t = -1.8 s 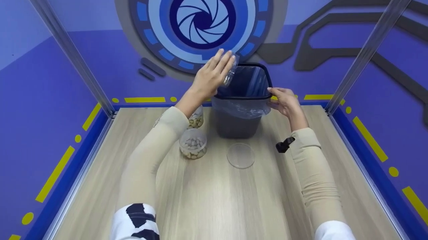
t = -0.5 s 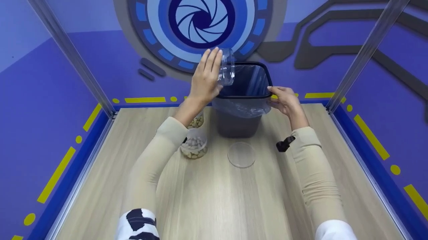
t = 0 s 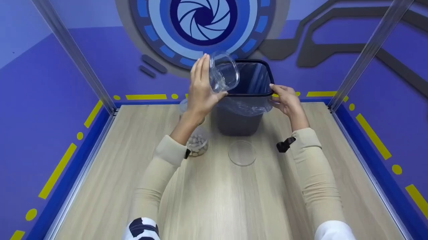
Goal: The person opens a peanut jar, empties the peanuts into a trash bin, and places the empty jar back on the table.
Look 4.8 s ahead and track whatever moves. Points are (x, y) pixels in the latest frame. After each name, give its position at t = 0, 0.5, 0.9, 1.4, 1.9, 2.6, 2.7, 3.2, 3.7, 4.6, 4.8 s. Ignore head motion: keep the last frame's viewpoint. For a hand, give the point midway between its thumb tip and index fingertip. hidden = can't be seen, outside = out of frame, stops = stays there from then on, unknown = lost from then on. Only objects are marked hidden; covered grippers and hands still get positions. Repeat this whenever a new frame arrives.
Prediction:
clear plastic jar: (221, 72) (219, 107) (217, 125) (216, 140) (216, 151) (217, 155) (218, 154) (229, 146) (234, 146) (239, 146) (239, 146)
translucent round lid: (242, 153) (242, 153) (242, 153) (242, 153) (242, 153) (243, 152) (242, 153) (252, 148) (257, 146) (263, 145) (264, 145)
left hand: (221, 78) (219, 112) (217, 130) (216, 145) (216, 156) (217, 159) (217, 159) (228, 151) (232, 151) (234, 151) (230, 149)
right hand: (272, 88) (272, 89) (276, 96) (266, 131) (253, 150) (247, 156) (247, 157) (254, 153) (256, 151) stops

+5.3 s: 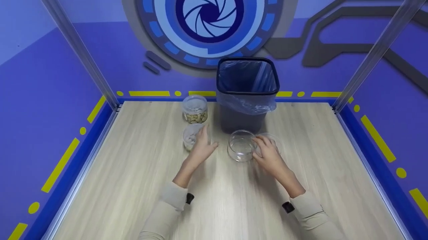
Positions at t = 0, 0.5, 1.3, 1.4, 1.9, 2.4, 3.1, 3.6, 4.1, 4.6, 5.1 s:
clear plastic peanut jar: (193, 140) (196, 140) (196, 140) (197, 139) (197, 138) (190, 135) (192, 130) (197, 130) stops
translucent round lid: (193, 134) (193, 134) (196, 134) (197, 134) (197, 133) (190, 129) (196, 125) (204, 126) (206, 126) (205, 129) (203, 130)
left hand: (215, 135) (190, 141) (193, 144) (194, 143) (195, 142) (190, 137) (194, 133) (201, 134) (204, 137) stops
right hand: (255, 147) (241, 145) (215, 144) (212, 143) (210, 141) (213, 138) (213, 131) (206, 124) (206, 126) (204, 131) (202, 133)

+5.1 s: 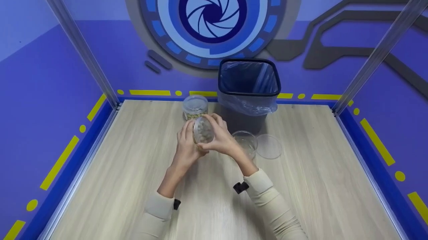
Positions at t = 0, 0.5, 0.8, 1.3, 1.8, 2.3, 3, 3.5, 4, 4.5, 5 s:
clear plastic peanut jar: (199, 132) (199, 130) (199, 129) (198, 128) (200, 126) (199, 125) (197, 124) (195, 124) (195, 127) (195, 132) (195, 134)
left hand: (204, 139) (205, 132) (206, 132) (204, 136) (207, 128) (204, 125) (200, 127) (200, 130) (202, 130) (200, 134) (200, 134)
right hand: (203, 133) (202, 133) (202, 130) (203, 128) (204, 127) (201, 127) (202, 120) (201, 122) (198, 129) (195, 132) (197, 136)

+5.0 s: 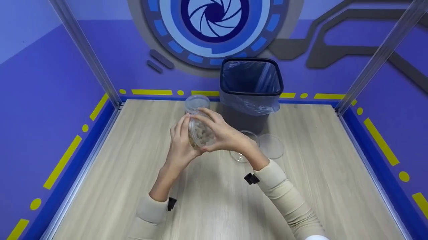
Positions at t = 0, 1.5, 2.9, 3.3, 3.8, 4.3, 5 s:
clear plastic peanut jar: (197, 133) (196, 131) (198, 136) (198, 139) (191, 140) (180, 134) (182, 136)
translucent round lid: (202, 132) (202, 129) (203, 134) (205, 137) (212, 134) (212, 133) (207, 141)
left hand: (202, 134) (199, 136) (204, 137) (201, 140) (193, 143) (181, 139) (183, 140)
right hand: (199, 136) (201, 127) (201, 138) (205, 145) (208, 137) (210, 135) (208, 143)

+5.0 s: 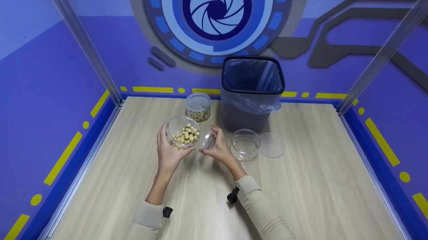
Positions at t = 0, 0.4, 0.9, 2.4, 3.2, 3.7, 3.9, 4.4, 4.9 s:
clear plastic peanut jar: (183, 134) (185, 136) (189, 137) (191, 138) (186, 134) (188, 132) (188, 132) (192, 130) (195, 127)
left hand: (184, 138) (186, 140) (189, 141) (191, 141) (187, 139) (188, 137) (188, 136) (192, 136) (194, 132)
right hand: (209, 141) (208, 140) (213, 144) (212, 145) (273, 118) (293, 93) (291, 88) (282, 86) (281, 87)

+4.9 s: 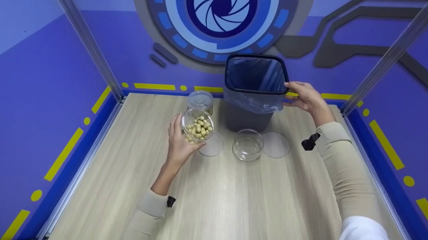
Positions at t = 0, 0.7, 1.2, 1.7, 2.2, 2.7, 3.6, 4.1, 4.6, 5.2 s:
clear plastic peanut jar: (197, 126) (204, 100) (216, 67) (226, 57) (230, 53) (228, 54) (233, 56) (229, 54) (231, 53) (236, 55)
left hand: (196, 131) (205, 104) (220, 71) (231, 59) (234, 56) (232, 55) (234, 60) (232, 58) (232, 57) (235, 59)

